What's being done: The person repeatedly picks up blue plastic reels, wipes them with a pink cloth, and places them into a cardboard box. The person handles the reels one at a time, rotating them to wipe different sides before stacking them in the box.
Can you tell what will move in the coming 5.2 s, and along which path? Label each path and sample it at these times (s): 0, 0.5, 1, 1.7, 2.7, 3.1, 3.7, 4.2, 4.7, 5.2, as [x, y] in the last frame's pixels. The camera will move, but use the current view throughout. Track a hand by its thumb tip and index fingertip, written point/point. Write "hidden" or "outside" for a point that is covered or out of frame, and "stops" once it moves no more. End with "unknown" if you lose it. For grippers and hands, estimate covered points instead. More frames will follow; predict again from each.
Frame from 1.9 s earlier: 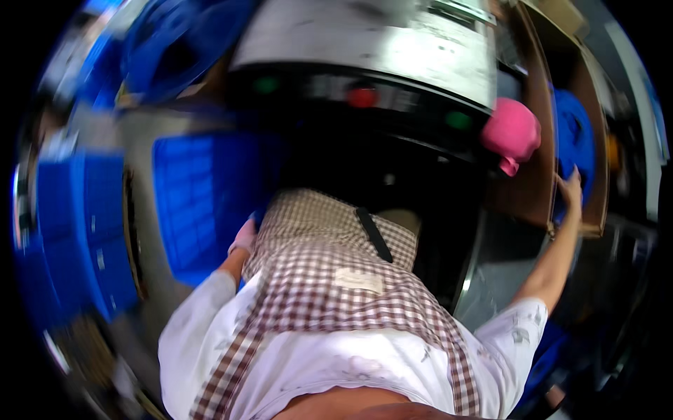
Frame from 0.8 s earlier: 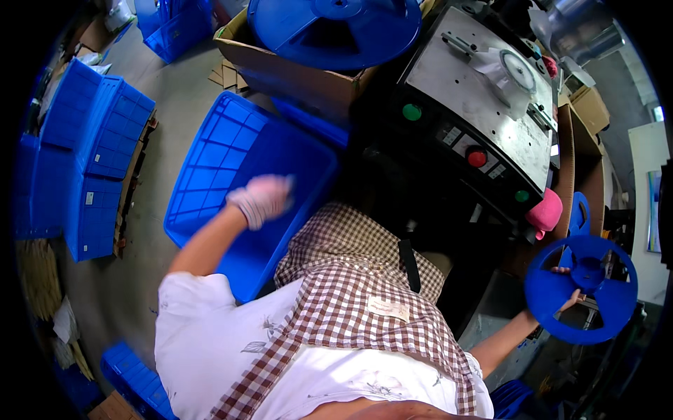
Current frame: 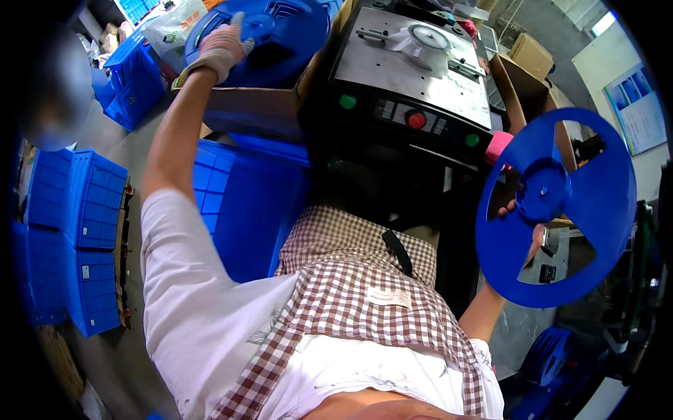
blue plastic reel half: [552, 199] [377, 149] [437, 168] [469, 167] [473, 177] [474, 180] [472, 176] [417, 141] [419, 40] [424, 43]
blue plastic reel half: [261, 31] [283, 148] [367, 157] [415, 172] [419, 175] [420, 176] [415, 175] [383, 152] [411, 57] [417, 62]
left hand: [250, 39]/[239, 13] [359, 176]/[359, 146] [395, 176]/[398, 158] [429, 187]/[408, 128] [429, 192]/[410, 129] [427, 191]/[407, 132] [418, 189]/[408, 141] [387, 176]/[399, 158] [361, 40]/[367, 33] [347, 62]/[345, 48]
right hand: [541, 225]/[526, 198] [399, 177]/[407, 130] [433, 181]/[440, 143] [438, 182]/[447, 144] [442, 183]/[448, 146] [440, 184]/[448, 145] [436, 182]/[443, 144] [433, 182]/[446, 133] [434, 39]/[437, 23] [450, 45]/[460, 24]

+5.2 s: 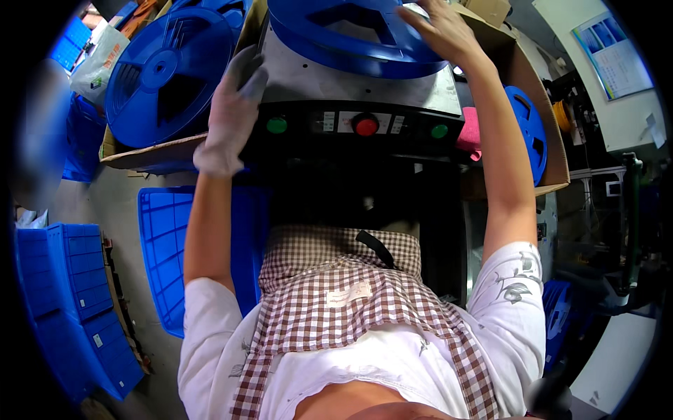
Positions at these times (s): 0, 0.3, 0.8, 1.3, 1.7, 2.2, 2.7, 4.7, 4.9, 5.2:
blue plastic reel half: [363, 19] [366, 19] [366, 19] [366, 19] [366, 19] [372, 21] [169, 283] hidden [248, 275] [248, 275]
blue plastic reel half: [357, 47] [364, 48] [364, 48] [364, 48] [364, 48] [378, 48] [184, 285] hidden [241, 302] [241, 302]
blue plastic reel half: [528, 131] [528, 131] [528, 131] [517, 128] [545, 122] [570, 210] [560, 206] [561, 221] [558, 231] [554, 230]
blue plastic reel half: [165, 73] [165, 73] [165, 73] [165, 73] [165, 73] [165, 73] [165, 73] [165, 73] [165, 73] [139, 66]
left hand: [265, 74]/[261, 54] [267, 127]/[244, 103] [260, 147]/[250, 127] [249, 199]/[253, 179] [314, 75]/[333, 45] [300, 21]/[316, 8] [144, 327]/[137, 311] [250, 195]/[240, 190] [150, 141]/[136, 119] [119, 96]/[95, 82]
right hand: [399, 16]/outside [441, 133]/[460, 101] [463, 129]/[477, 108] [513, 142]/[533, 138] [542, 135]/[553, 133] [560, 229]/[550, 203] [560, 221]/[537, 189] [549, 250]/[528, 210] [545, 261]/[529, 221] [538, 257]/[524, 219]

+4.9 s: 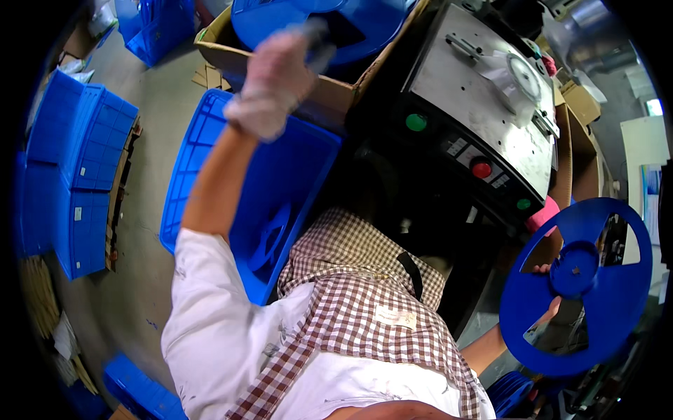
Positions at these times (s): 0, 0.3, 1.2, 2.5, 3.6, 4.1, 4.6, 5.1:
blue plastic reel half: [574, 278] [571, 277] [469, 197] [489, 82] [496, 89] stops
blue plastic reel half: [321, 16] [317, 5] [378, 152] [474, 95] [484, 103] stops
left hand: [321, 57]/[319, 35] [307, 10]/outside [457, 199]/[460, 170] [434, 55]/[445, 53] [398, 115]/[391, 79] [362, 161]/[367, 145] [282, 256]/[279, 255] [285, 260]/[282, 261]
right hand: [559, 300]/[555, 267] [556, 294]/[551, 265] [479, 206]/[491, 170] [503, 89]/[510, 70] [517, 173]/[543, 152] [537, 192]/[553, 181] [551, 228]/[555, 239] [543, 238]/[551, 253]

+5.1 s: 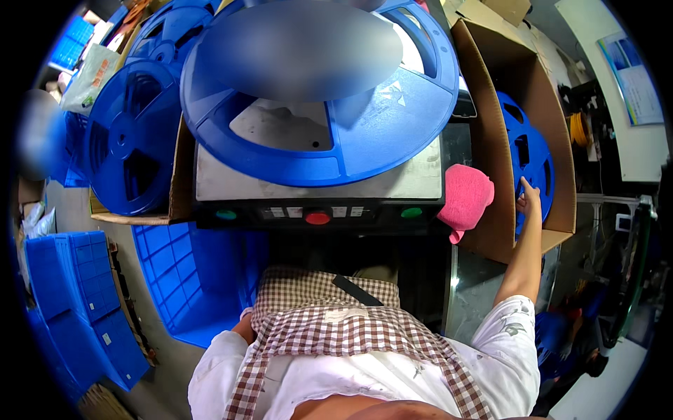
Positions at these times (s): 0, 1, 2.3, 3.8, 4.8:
blue plastic reel half: [319, 84] [337, 78] [237, 293] [236, 297] [238, 285]
blue plastic reel half: [319, 110] [335, 105] [247, 290] [245, 296] [246, 284]
blue plastic reel half: [529, 163] [527, 385] hidden [459, 353] [465, 366]
left hand: [257, 307]/[257, 306] [247, 77]/[254, 57] [232, 297]/[230, 290] [234, 290]/[227, 291] [244, 291]/[239, 288]
right hand: [521, 178]/[536, 188] [520, 383]/[517, 357] unknown

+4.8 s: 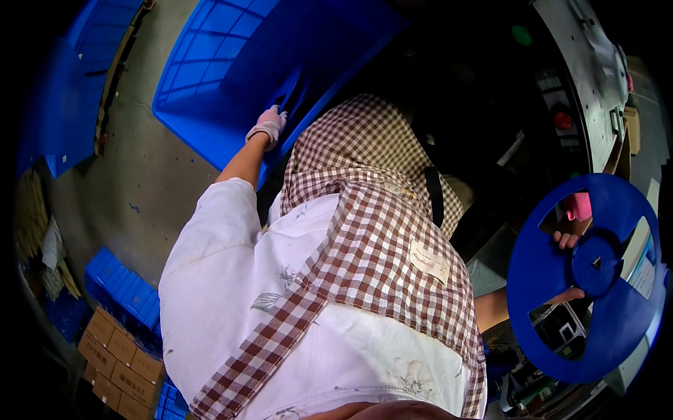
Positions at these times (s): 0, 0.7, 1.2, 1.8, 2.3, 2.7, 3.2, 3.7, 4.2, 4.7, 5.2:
blue plastic reel half: [591, 273] [582, 258] [583, 271] [545, 178] [552, 198] [555, 183] [593, 108] [596, 51] [600, 64] stops
blue plastic reel half: hidden hidden hidden [507, 117] [511, 130] [505, 117] [566, 97] [580, 54] [580, 61] stops
blue plastic reel half: hidden hidden hidden [575, 222] [575, 222] [575, 222] [575, 222] [575, 222] [575, 222] [575, 222] [561, 208]
right hand: [583, 303]/[589, 247] [577, 279]/[576, 239] [572, 288]/[573, 254] [559, 195]/[587, 162] [563, 214]/[584, 179] [559, 208]/[580, 170] [607, 149]/[624, 117] [606, 60]/[612, 52] [565, 162]/[587, 162] [590, 204]/[601, 207] [550, 209]/[562, 216]

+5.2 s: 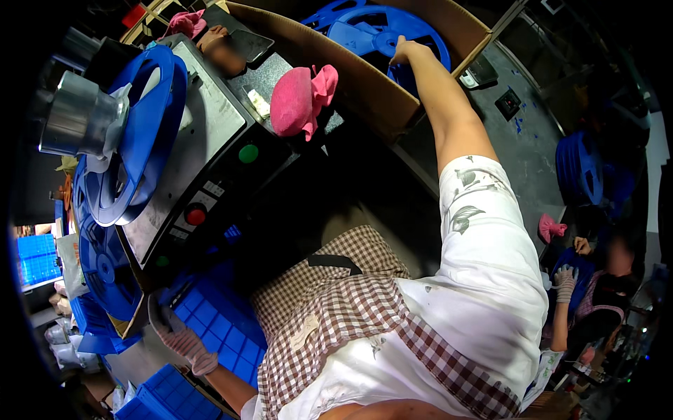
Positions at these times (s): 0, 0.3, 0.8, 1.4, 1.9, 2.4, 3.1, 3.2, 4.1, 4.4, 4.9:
blue plastic reel half: [128, 131] [128, 131] [127, 142] [205, 376] [269, 333] [260, 336] hidden hidden hidden hidden hidden
blue plastic reel half: [150, 140] [150, 140] [144, 148] [216, 369] [278, 323] [268, 327] hidden hidden hidden hidden hidden
blue plastic reel half: [389, 44] outside [500, 152] [422, 213] [336, 201] [316, 181] [371, 164] [320, 182] [312, 235] [313, 217] [281, 248]
blue plastic reel half: [105, 268] [105, 268] [105, 268] hidden hidden hidden [101, 272] [96, 268] [291, 239] [255, 237] [209, 279]
left hand: [164, 311]/[153, 299] [149, 257]/[126, 242] [119, 190]/[116, 168] [198, 398]/[186, 387] [261, 340]/[254, 332] [268, 344]/[267, 342] [110, 286]/[89, 283] [107, 286]/[84, 282] [247, 292]/[253, 274] [279, 311]/[247, 258] [233, 303]/[206, 267]
right hand: [391, 64]/[402, 39] [409, 19]/[424, 2] [499, 189]/[463, 162] [458, 253]/[389, 193] [380, 229]/[318, 190] [364, 225]/[318, 196] [383, 209]/[382, 150] [369, 205]/[373, 149] [300, 243]/[272, 213] [279, 255]/[259, 202] [255, 269]/[233, 218]

